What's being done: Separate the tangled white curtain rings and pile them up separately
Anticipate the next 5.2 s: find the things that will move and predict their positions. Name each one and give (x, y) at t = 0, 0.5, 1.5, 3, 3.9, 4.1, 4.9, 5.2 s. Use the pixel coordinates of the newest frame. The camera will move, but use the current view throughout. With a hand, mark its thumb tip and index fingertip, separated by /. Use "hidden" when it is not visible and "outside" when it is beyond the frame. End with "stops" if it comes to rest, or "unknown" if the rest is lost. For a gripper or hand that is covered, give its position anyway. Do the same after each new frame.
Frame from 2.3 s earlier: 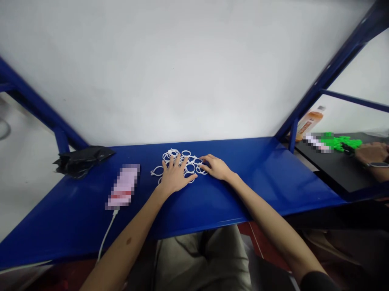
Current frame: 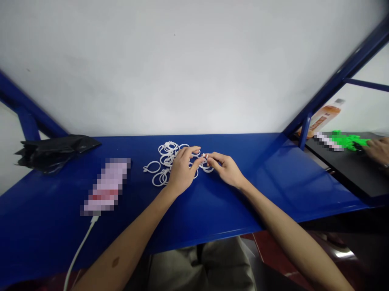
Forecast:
white curtain ring: (202, 159) (202, 161) (237, 152) (243, 157) stops
white curtain ring: hidden hidden hidden (206, 159) (235, 149) (240, 152) stops
left hand: (202, 158)/(201, 152) (203, 158)/(201, 156) (207, 172)/(208, 170) (201, 157)/(202, 150) (209, 174)/(208, 169) (208, 172)/(209, 172) (202, 160)/(202, 154) (200, 159)/(201, 159)
right hand: (207, 158)/(205, 166) (206, 160)/(206, 162) (238, 148)/(235, 147) (211, 157)/(208, 154) (237, 145)/(234, 144) (244, 149)/(241, 149) (213, 159)/(211, 159) (206, 167)/(207, 167)

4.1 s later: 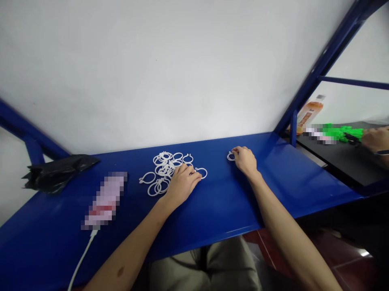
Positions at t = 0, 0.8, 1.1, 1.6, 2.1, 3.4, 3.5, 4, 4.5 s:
white curtain ring: (201, 173) (200, 169) (195, 175) (196, 181) (232, 154) stops
white curtain ring: (188, 159) (188, 159) (188, 159) (188, 159) (188, 159) (199, 169) (199, 169) (200, 175) (202, 176)
left hand: (200, 177)/(201, 178) (193, 167)/(193, 161) (191, 166)/(193, 166) (190, 169)/(193, 173) (190, 169)/(193, 161) (195, 168)/(197, 159) (195, 168)/(197, 159) (196, 169)/(195, 170) (196, 170)/(196, 170)
right hand: (235, 151)/(233, 152) (203, 164)/(202, 164) (196, 173)/(198, 173) (198, 175)/(197, 179) (233, 150)/(231, 150) (204, 168)/(202, 165) (204, 169)/(203, 165) (198, 170)/(198, 171) (202, 168)/(199, 171)

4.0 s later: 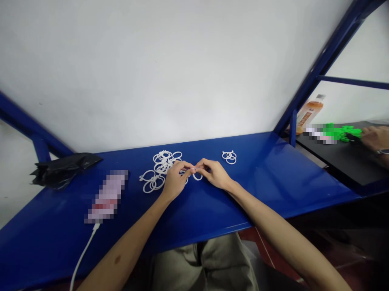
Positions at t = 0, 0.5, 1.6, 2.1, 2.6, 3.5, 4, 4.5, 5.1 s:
white curtain ring: (198, 174) (200, 174) (231, 155) (231, 155) (231, 155) hidden hidden hidden hidden
white curtain ring: hidden hidden (198, 168) (200, 171) (199, 176) (233, 151) stops
left hand: (194, 167)/(193, 169) (195, 169)/(194, 169) (197, 173)/(198, 174) (193, 167)/(195, 168) (189, 167)/(193, 165) (194, 176)/(194, 173) (194, 179)/(198, 172) (191, 167)/(191, 168) (196, 170)/(191, 170)
right hand: (196, 169)/(196, 169) (200, 167)/(197, 169) (199, 165)/(198, 165) (199, 166)/(197, 165) (197, 172)/(195, 173) (236, 147)/(234, 148) (235, 146)/(236, 145) (194, 179)/(195, 173) (198, 170)/(197, 174)

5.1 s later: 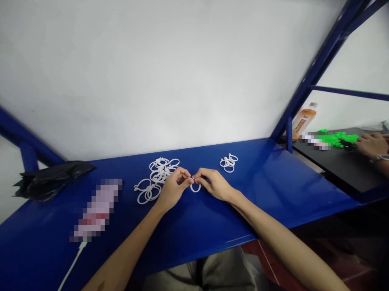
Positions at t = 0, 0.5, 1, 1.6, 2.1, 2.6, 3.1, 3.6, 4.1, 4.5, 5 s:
white curtain ring: (195, 186) (205, 166) (230, 158) hidden hidden hidden hidden hidden hidden hidden hidden
white curtain ring: hidden hidden (184, 169) (196, 169) (200, 181) (199, 185) (223, 156) (223, 159) hidden hidden hidden
white curtain ring: hidden hidden hidden hidden hidden hidden hidden hidden (179, 171) (191, 175) (192, 181)
white curtain ring: hidden hidden hidden hidden hidden hidden hidden hidden hidden (189, 187) (191, 196)
left hand: (194, 178)/(188, 178) (190, 173)/(187, 168) (184, 174)/(191, 172) (194, 175)/(198, 179) (192, 175)/(197, 170) (189, 177)/(196, 177) (183, 176)/(180, 169) (181, 176)/(182, 174) (183, 173)/(182, 174) (189, 171)/(190, 174) (191, 174)/(192, 177)
right hand: (196, 178)/(195, 182) (208, 161)/(203, 162) (228, 154)/(226, 156) (211, 160)/(209, 158) (200, 176)/(202, 178) (199, 180)/(202, 184) (225, 152)/(222, 152) (226, 153)/(226, 154) (210, 163)/(207, 161) (195, 180)/(192, 179) (196, 180)/(194, 179)

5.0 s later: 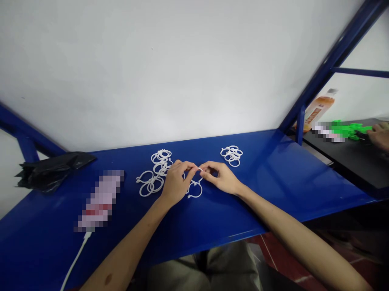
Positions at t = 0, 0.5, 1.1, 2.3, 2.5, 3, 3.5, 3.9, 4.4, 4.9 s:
white curtain ring: (196, 175) (203, 171) (202, 179) (241, 153) (241, 154) (241, 155) (242, 156) (242, 156) (242, 156) hidden
white curtain ring: (195, 190) (195, 190) (195, 190) (195, 189) (194, 187) (200, 176) (206, 175) (206, 181) (211, 173) (240, 154)
left hand: (195, 167)/(196, 170) (204, 179)/(206, 177) (197, 168)/(195, 174) (202, 196)/(200, 178) (199, 191)/(200, 179) (198, 182)/(208, 164) (200, 174)/(204, 165) (198, 171)/(201, 175) (200, 172)/(198, 169) (188, 172)/(185, 168)
right hand: (201, 173)/(198, 172) (204, 166)/(204, 165) (201, 175)/(200, 177) (243, 152)/(242, 151) (243, 150)/(243, 151) (224, 153)/(224, 150) (208, 169)/(205, 165) (205, 176)/(206, 177) (212, 167)/(210, 169) (242, 153)/(240, 152)

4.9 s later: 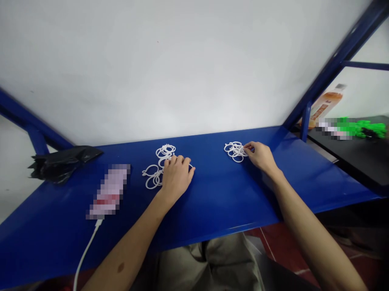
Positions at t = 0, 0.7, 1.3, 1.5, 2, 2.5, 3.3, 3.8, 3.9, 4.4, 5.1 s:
white curtain ring: (244, 150) (246, 156) (249, 160) (250, 160) (249, 158) (246, 152) (249, 159) stops
white curtain ring: (189, 167) (195, 166) (196, 165) (196, 165) (196, 165) (196, 165) (200, 173) (209, 174) (209, 175) (227, 155) (244, 149)
left hand: (193, 167)/(190, 163) (196, 170)/(195, 160) (193, 170)/(194, 159) (191, 168)/(194, 159) (193, 168)/(194, 159) (191, 168)/(194, 162) (195, 166)/(198, 165) (200, 167)/(203, 168) (199, 166)/(203, 168) (193, 162)/(191, 159) (191, 167)/(190, 165)
right hand: (246, 149)/(244, 148) (247, 148)/(245, 148) (247, 154)/(248, 150) (249, 159)/(252, 151) (248, 156)/(252, 153) (242, 149)/(243, 146) (203, 178)/(203, 178) (207, 169)/(207, 172) (208, 168)/(207, 173) (227, 151)/(224, 152) (247, 145)/(246, 150)

